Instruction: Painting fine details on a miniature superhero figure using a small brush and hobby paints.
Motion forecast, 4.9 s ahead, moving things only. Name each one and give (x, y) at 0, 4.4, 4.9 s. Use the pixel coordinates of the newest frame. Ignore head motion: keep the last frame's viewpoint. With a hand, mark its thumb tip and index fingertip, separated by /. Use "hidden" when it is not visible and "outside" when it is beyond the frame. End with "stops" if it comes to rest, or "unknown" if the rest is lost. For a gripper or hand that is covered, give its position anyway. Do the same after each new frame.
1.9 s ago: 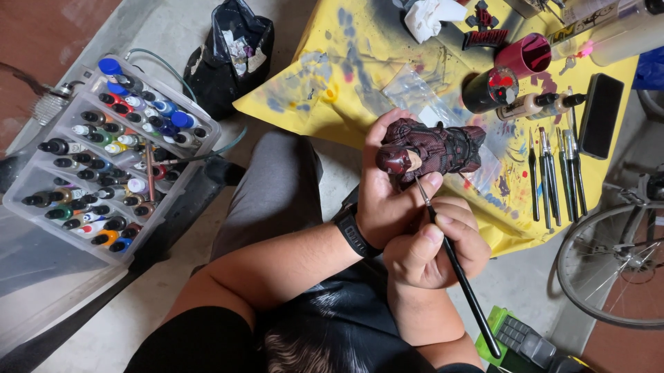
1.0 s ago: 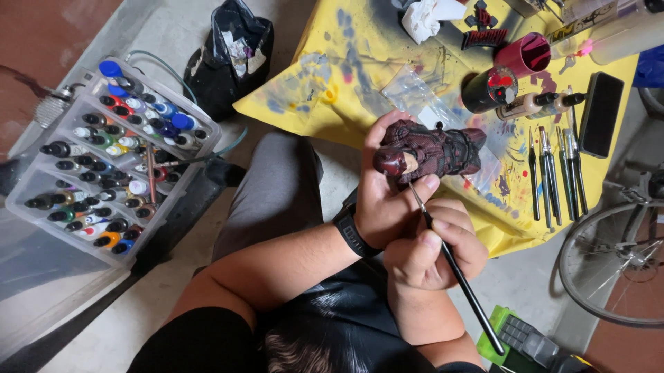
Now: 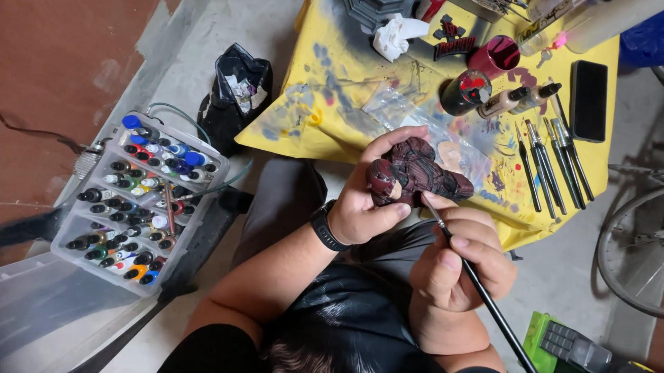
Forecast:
black fine-tipped paintbrush: (477, 283) (488, 253) (487, 252)
right hand: (451, 258)/(457, 245) (451, 218)/(453, 214) (449, 218)/(452, 214)

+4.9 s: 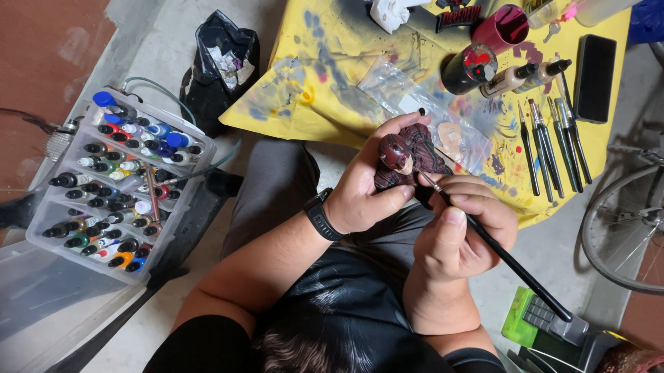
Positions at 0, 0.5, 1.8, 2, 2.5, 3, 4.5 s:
black fine-tipped paintbrush: (492, 243) (568, 264) (489, 136) (520, 189) (488, 239) (487, 239) (482, 256)
right hand: (453, 208)/(455, 202) (537, 225)/(538, 222) (461, 125)/(459, 121) (480, 165)/(485, 160) (458, 212)/(468, 211) (448, 208)/(455, 204) (434, 209)/(438, 208)

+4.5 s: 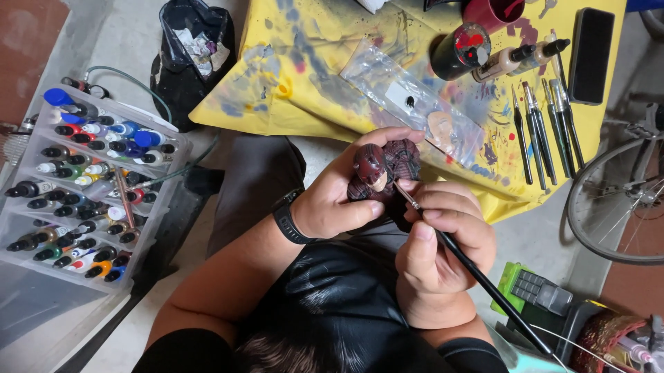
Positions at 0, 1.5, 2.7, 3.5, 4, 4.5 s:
black fine-tipped paintbrush: (477, 275) (469, 257) stops

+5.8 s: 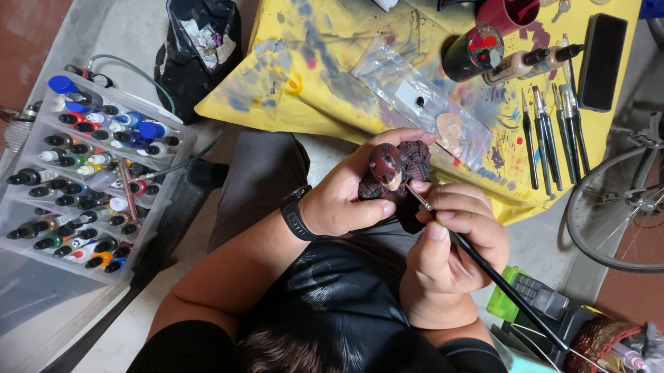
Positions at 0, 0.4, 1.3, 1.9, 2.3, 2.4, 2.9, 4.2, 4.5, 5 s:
black fine-tipped paintbrush: (485, 265) (484, 265) (483, 265) (482, 266) (482, 266) (481, 266) (480, 267) (479, 267) (477, 266) (517, 260)
left hand: (393, 204)/(418, 136) (393, 204)/(419, 135) (392, 204)/(418, 135) (392, 204)/(418, 135) (391, 203)/(418, 136) (391, 204)/(418, 135) (392, 204)/(417, 135) (392, 202)/(418, 135) (393, 202)/(419, 135) (383, 184)/(409, 123)
right hand: (437, 223)/(445, 221) (436, 223)/(444, 221) (436, 223)/(442, 223) (436, 225)/(441, 224) (434, 224)/(440, 224) (435, 224)/(440, 224) (434, 224)/(439, 223) (431, 224)/(436, 224) (430, 223)/(435, 222) (464, 225)/(468, 221)

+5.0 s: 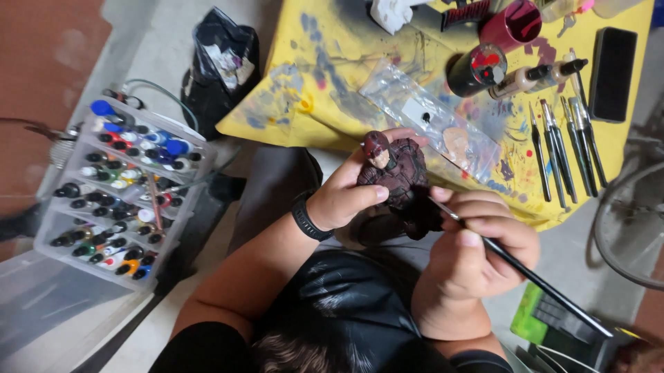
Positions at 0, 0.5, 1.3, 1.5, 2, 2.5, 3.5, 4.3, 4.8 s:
dark red superhero figure: (396, 176) (397, 181) (302, 121) (254, 79) (182, 33) (251, 121) (377, 183) (379, 157) (323, 156)
black fine-tipped paintbrush: (519, 265) (558, 291) (509, 264) (490, 261) (459, 253) (439, 260) (425, 243) (411, 233) (483, 211)
left hand: (389, 193)/(414, 136) (380, 180)/(405, 132) (300, 132)/(296, 57) (254, 82)/(238, 8) (179, 25)/outside (192, 128)/(261, 30) (322, 203)/(402, 112) (381, 190)/(370, 95) (303, 164)/(302, 106)
right hand: (466, 231)/(471, 227) (507, 247)/(512, 247) (485, 231)/(486, 233) (468, 230)/(469, 232) (440, 232)/(438, 230) (429, 236)/(419, 224) (370, 236)/(422, 201) (380, 211)/(427, 186) (505, 221)/(489, 200)

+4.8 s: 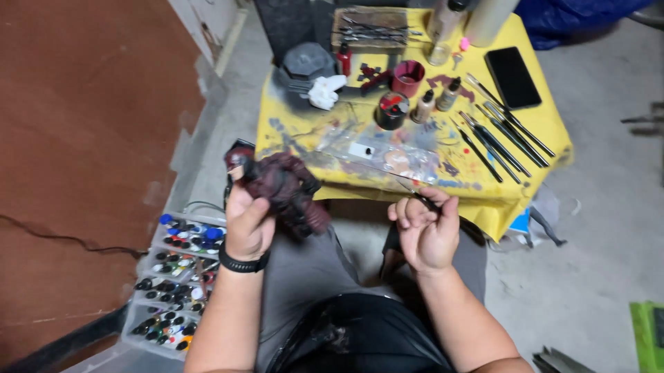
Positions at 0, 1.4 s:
dark red superhero figure: (280, 190) (330, 233)
black fine-tipped paintbrush: (427, 202) (474, 115)
left hand: (266, 196)/(260, 164) (320, 243)/(314, 212)
right hand: (451, 205)/(425, 192) (464, 116)/(463, 117)

